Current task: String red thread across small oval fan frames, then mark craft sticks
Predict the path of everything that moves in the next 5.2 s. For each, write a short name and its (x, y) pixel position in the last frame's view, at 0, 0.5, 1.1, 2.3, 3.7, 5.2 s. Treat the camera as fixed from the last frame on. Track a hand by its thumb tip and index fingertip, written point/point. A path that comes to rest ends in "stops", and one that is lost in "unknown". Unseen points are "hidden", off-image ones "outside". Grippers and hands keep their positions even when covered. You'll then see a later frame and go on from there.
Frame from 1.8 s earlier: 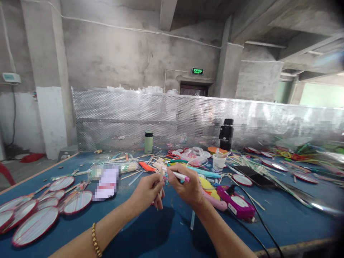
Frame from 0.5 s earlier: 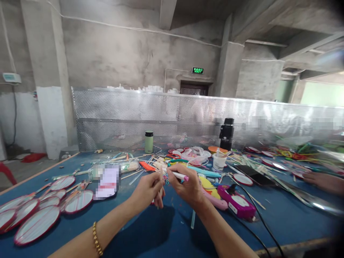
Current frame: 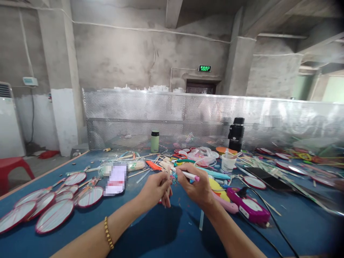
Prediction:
right hand: (178, 170)/(175, 174) (182, 165)/(180, 168) (184, 165)/(181, 167) (183, 168)/(180, 174) (181, 170)/(178, 175) (180, 170)/(177, 175)

